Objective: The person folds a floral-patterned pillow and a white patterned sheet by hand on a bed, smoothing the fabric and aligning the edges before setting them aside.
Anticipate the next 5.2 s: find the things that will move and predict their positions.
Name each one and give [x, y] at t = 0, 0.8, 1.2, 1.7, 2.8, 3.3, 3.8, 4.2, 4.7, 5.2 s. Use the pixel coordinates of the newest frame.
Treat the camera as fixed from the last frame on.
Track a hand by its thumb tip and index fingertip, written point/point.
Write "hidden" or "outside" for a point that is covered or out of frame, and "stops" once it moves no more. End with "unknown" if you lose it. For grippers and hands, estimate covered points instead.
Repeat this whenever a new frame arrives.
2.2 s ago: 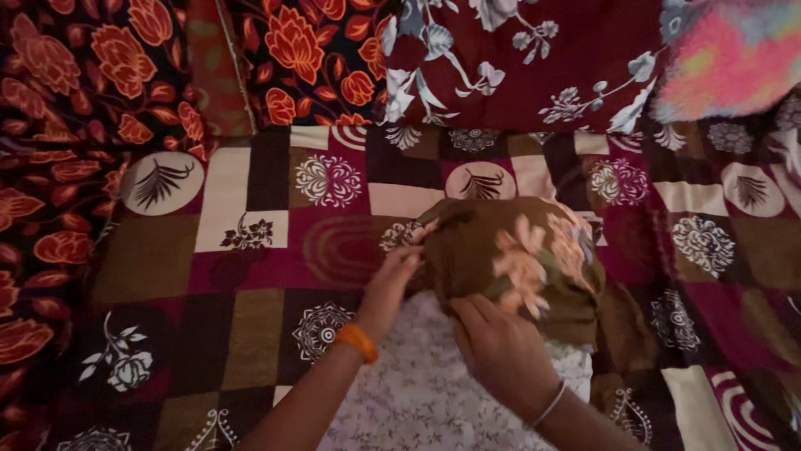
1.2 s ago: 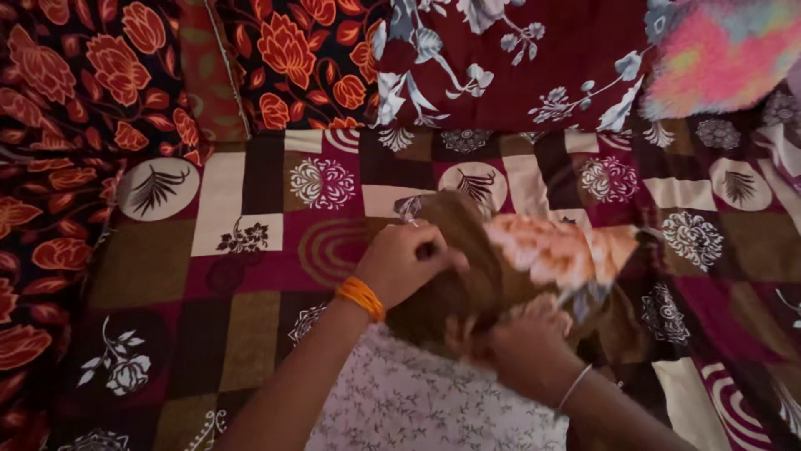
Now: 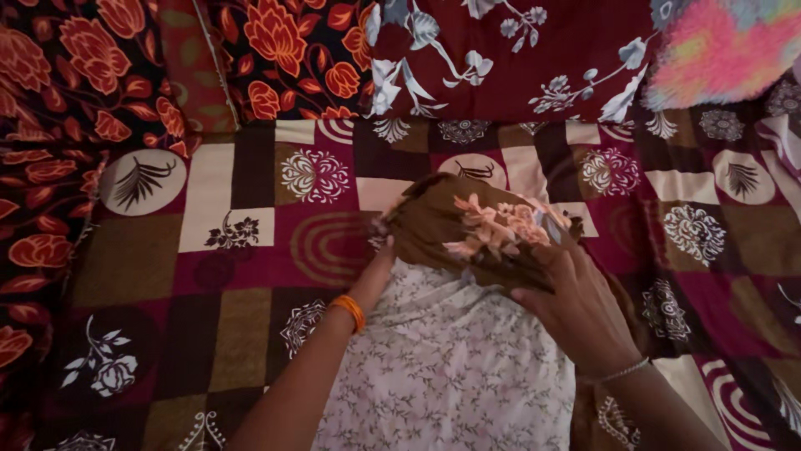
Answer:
brown floral pillowcase: [486, 232] [567, 246] [584, 251] [568, 223] [559, 210] [531, 252] [500, 239] [523, 244] [488, 251] [508, 228]
white patterned pillow: [448, 363] [476, 382] [478, 365] [478, 369] [442, 354] [398, 363] [462, 379] stops
left hand: [391, 238]/[396, 238] [510, 340]/[484, 274] [487, 311]/[454, 239] [500, 316]/[493, 261] [541, 314]/[558, 265] [542, 270]/[549, 242] [461, 316]/[460, 293] [434, 259]/[440, 231] [384, 304]/[397, 284] [500, 258]/[510, 232]
right hand: [521, 298]/[545, 255] [556, 197]/[575, 186] [541, 270]/[563, 235] [552, 263]/[551, 199] [571, 213]/[576, 186] [461, 358]/[457, 353] [511, 317]/[514, 309] [506, 346]/[509, 337] [498, 318]/[490, 297] [539, 276]/[542, 251]

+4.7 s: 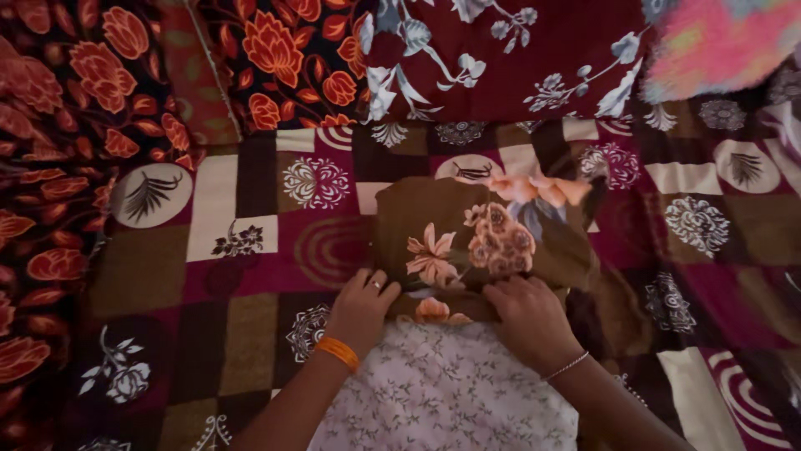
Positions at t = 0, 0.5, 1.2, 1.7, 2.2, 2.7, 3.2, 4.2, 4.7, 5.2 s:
brown floral pillowcase: [482, 248] [499, 224] [485, 221] [487, 224] [494, 234] [500, 237] [465, 263] [478, 238] [488, 243] [491, 259]
white patterned pillow: [444, 388] [444, 388] [449, 357] [435, 356] [447, 364] [447, 391] stops
left hand: [382, 305]/[394, 284] [493, 254]/[501, 228] [586, 347]/[516, 265] [490, 263]/[486, 255] [517, 329]/[506, 315] [508, 277]/[527, 267] [447, 365]/[458, 325] [359, 265]/[360, 230] [394, 281]/[402, 248] [433, 348]/[428, 322]
right hand: [494, 314]/[486, 293] [532, 270]/[533, 246] [569, 289]/[567, 259] [522, 327]/[520, 305] [558, 291]/[565, 277] [559, 322]/[557, 317] [578, 296]/[575, 299] [495, 311]/[491, 288] [461, 281]/[451, 255] [460, 350]/[463, 326]

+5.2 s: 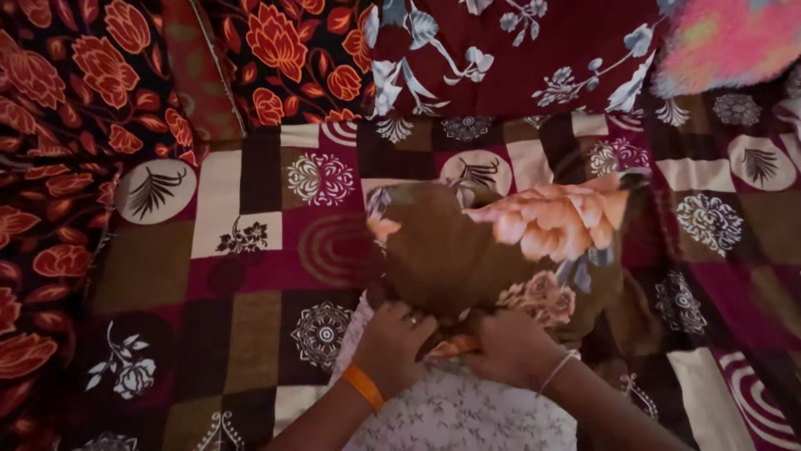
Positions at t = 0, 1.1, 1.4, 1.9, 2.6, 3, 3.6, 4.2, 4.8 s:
brown floral pillowcase: [494, 261] [486, 247] [492, 239] [492, 245] [485, 258] [490, 252] stops
left hand: [437, 349]/[432, 323] [463, 323]/[458, 318] [389, 223]/[395, 214] [422, 135]/[423, 142] [424, 243]/[390, 238] [416, 260]/[393, 266] [414, 234]/[389, 230] [429, 275]/[424, 273] [424, 297]/[431, 288]
right hand: [464, 351]/[467, 327] [449, 225]/[466, 229] [431, 240]/[459, 228] [443, 299]/[454, 303] [427, 316]/[444, 299] [430, 290]/[450, 284] [471, 217]/[467, 218] [480, 275]/[475, 271] [487, 283]/[483, 274]

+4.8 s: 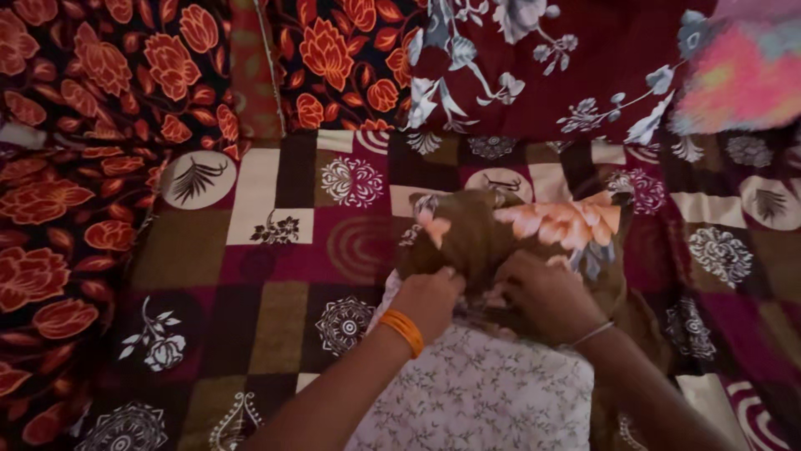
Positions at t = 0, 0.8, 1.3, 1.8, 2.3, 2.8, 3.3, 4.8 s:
brown floral pillowcase: [513, 257] [515, 249] [502, 248] [507, 233] [495, 207] [497, 227] [487, 244] [504, 240]
white patterned pillow: [473, 391] [473, 391] [468, 373] [462, 366] [430, 365] [470, 364] [463, 378] [482, 396]
left hand: [447, 299]/[453, 291] [535, 296]/[539, 281] [590, 377]/[555, 314] [508, 296]/[498, 271] [394, 235]/[395, 225] [467, 279]/[467, 242] [378, 254]/[391, 229] [470, 334]/[457, 308]
right hand: [509, 289]/[505, 281] [541, 293]/[542, 258] [591, 335]/[597, 318] [561, 291]/[569, 262] [470, 314]/[473, 300] [572, 320]/[589, 297] [522, 340]/[527, 315] [420, 300]/[414, 294]

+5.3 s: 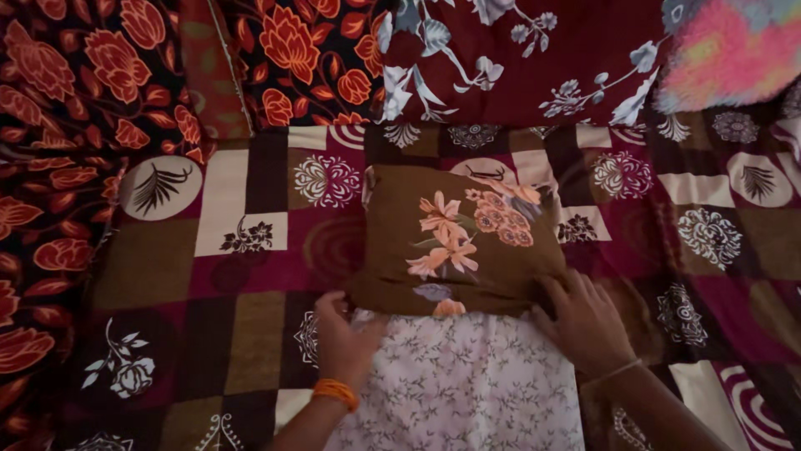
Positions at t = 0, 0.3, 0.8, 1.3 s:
left hand: [388, 313]/[344, 292] [489, 333]/[492, 290] [524, 340]/[522, 321] [571, 399]/[574, 393]
right hand: [531, 310]/[542, 274] [501, 306]/[498, 288] [561, 334]/[565, 317] [560, 324]/[559, 323]

